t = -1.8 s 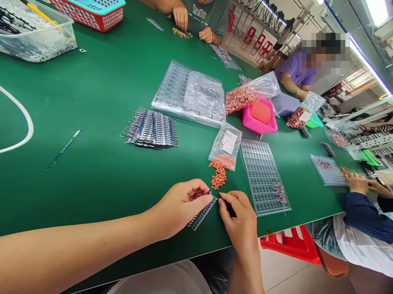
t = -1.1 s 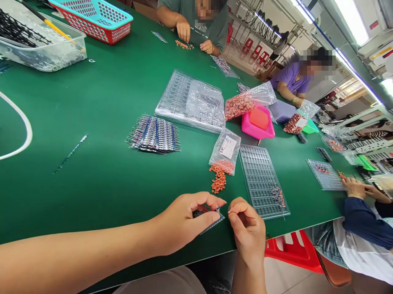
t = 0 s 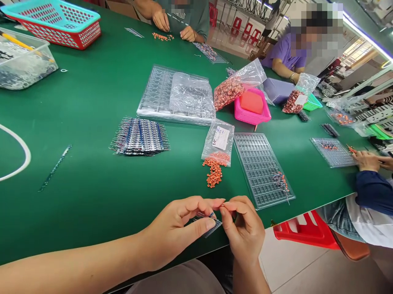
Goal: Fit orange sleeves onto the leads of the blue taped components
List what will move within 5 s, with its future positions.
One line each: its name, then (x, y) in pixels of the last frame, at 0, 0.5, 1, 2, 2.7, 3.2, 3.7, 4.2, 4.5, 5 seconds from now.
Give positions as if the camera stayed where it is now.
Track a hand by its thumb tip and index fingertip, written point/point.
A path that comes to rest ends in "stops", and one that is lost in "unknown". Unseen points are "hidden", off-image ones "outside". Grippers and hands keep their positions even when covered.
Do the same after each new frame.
strip of blue taped components: (208, 223) (205, 221) (203, 224) (206, 221) (206, 219) (205, 213) (206, 220) (206, 220) (206, 221) (203, 229)
left hand: (216, 222)/(212, 223) (215, 211)/(208, 214) (215, 212)/(207, 214) (215, 214)/(209, 217) (214, 218)/(210, 220) (215, 208)/(212, 209) (218, 210)/(216, 211) (219, 211)/(216, 212) (219, 210)/(216, 212) (218, 214)/(216, 215)

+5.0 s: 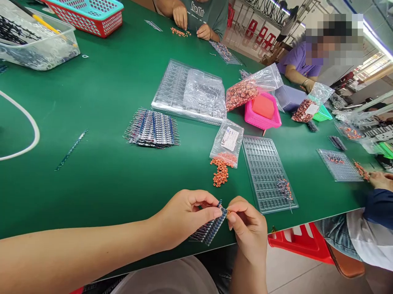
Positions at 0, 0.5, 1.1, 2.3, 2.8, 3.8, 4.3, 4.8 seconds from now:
strip of blue taped components: (209, 226) (207, 229) (206, 232) (208, 230) (209, 223) (214, 227) (210, 218) (200, 215)
single blue component with leads: hidden hidden hidden hidden hidden (227, 218) (288, 186) hidden
left hand: (225, 214)/(222, 215) (223, 212)/(218, 221) (220, 215)/(213, 226) (219, 213)/(214, 224) (219, 210)/(219, 217) (224, 218)/(215, 228) (223, 208)/(214, 213) (218, 200)/(207, 202)
right hand: (229, 214)/(227, 213) (227, 217)/(224, 215) (224, 219)/(222, 217) (222, 219)/(222, 217) (225, 211)/(223, 212) (239, 221)/(234, 218) (297, 187)/(293, 187) (230, 192)/(224, 185)

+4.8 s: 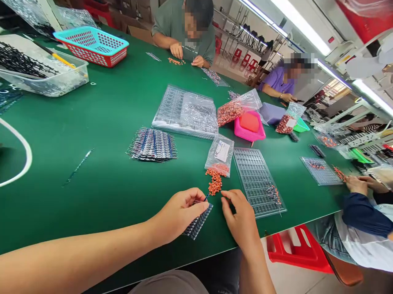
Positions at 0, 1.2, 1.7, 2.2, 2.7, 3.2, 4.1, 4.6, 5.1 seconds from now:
strip of blue taped components: (198, 220) (201, 216) (202, 217) (202, 216) (202, 217) (205, 218) (208, 220) (205, 222) (210, 222)
small orange sleeve: hidden (219, 201) (219, 201) (219, 201) (219, 201) (219, 208) (222, 209) (223, 208) (224, 214)
left hand: (213, 205)/(204, 208) (213, 202)/(206, 208) (213, 202)/(207, 207) (213, 203)/(206, 208) (212, 203)/(207, 208) (217, 216)/(215, 220) (217, 219)/(215, 223) (213, 224)/(216, 227) (217, 214)/(215, 217)
right hand: (224, 200)/(218, 193) (226, 205)/(223, 205) (224, 205)/(220, 204) (224, 205)/(219, 201) (222, 202)/(218, 202) (223, 212)/(219, 211) (223, 213)/(223, 211) (223, 214)/(222, 210) (224, 217)/(224, 218)

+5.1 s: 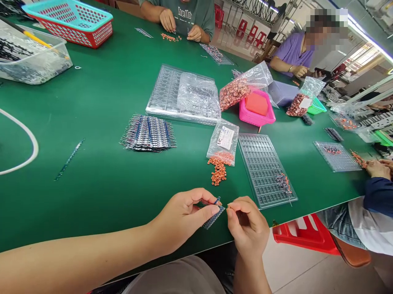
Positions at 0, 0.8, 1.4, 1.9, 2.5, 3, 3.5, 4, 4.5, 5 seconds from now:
strip of blue taped components: (212, 216) (211, 215) (211, 215) (208, 225) (208, 226) (208, 229) (208, 231) stops
small orange sleeve: (228, 206) (226, 207) (225, 208) (225, 212) (225, 212) (223, 219) (223, 220) stops
left hand: (220, 207)/(219, 209) (220, 206)/(218, 210) (221, 206)/(218, 210) (222, 210)/(218, 212) (221, 208)/(219, 214) (220, 212)/(215, 220) (220, 215)/(213, 224) (218, 217)/(213, 225) (218, 216)/(210, 224) (218, 219)/(211, 228)
right hand: (228, 208)/(228, 210) (226, 211)/(226, 212) (226, 211)/(225, 213) (226, 212)/(226, 216) (226, 213)/(226, 214) (224, 218)/(221, 216) (224, 221)/(221, 218) (223, 221)/(220, 220) (223, 220)/(220, 219) (222, 222)/(220, 223)

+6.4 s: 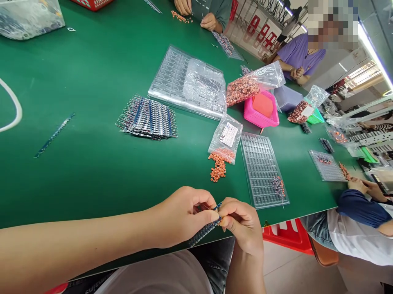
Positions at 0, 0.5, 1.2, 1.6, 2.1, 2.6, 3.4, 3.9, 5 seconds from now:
strip of blue taped components: (204, 229) (206, 225) (206, 228) (205, 223) (205, 216) (207, 215) (210, 225) (207, 208) (202, 202)
small orange sleeve: (220, 220) (222, 216) (221, 215) (222, 209) (223, 203) (222, 203) (225, 210) hidden hidden
single blue component with leads: hidden hidden hidden hidden hidden hidden (220, 212) (283, 188) hidden
left hand: (219, 215)/(212, 223) (222, 211)/(213, 215) (222, 212)/(214, 220) (223, 206)/(216, 213) (220, 204)/(217, 203) (218, 206)/(217, 207) (222, 216)/(216, 227) (221, 199)/(212, 205) (216, 188)/(206, 195)
right hand: (221, 220)/(218, 222) (225, 214)/(220, 212) (222, 214)/(219, 214) (223, 207)/(219, 207) (226, 203)/(222, 200) (224, 205)/(221, 202) (227, 210)/(224, 210) (285, 192)/(279, 189) (226, 188)/(216, 180)

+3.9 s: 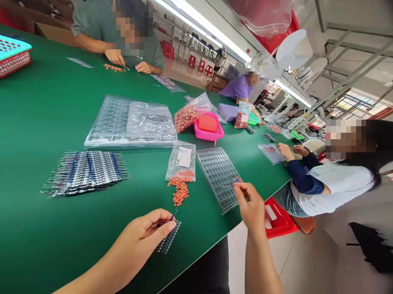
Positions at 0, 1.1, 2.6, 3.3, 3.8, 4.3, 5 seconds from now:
strip of blue taped components: (168, 235) (160, 232) (161, 230) (167, 238) (166, 236) (166, 236) (170, 240)
left hand: (179, 219)/(176, 230) (171, 212)/(165, 223) (171, 213)/(166, 222) (176, 227)/(176, 231) (177, 230)/(175, 237) (177, 229)/(178, 233) (176, 239)/(179, 243)
right hand: (236, 188)/(234, 187) (190, 207)/(178, 204) (188, 216)/(181, 212) (191, 216)/(190, 221) (190, 222)/(187, 221) (189, 224)/(187, 220) (190, 223)/(188, 225)

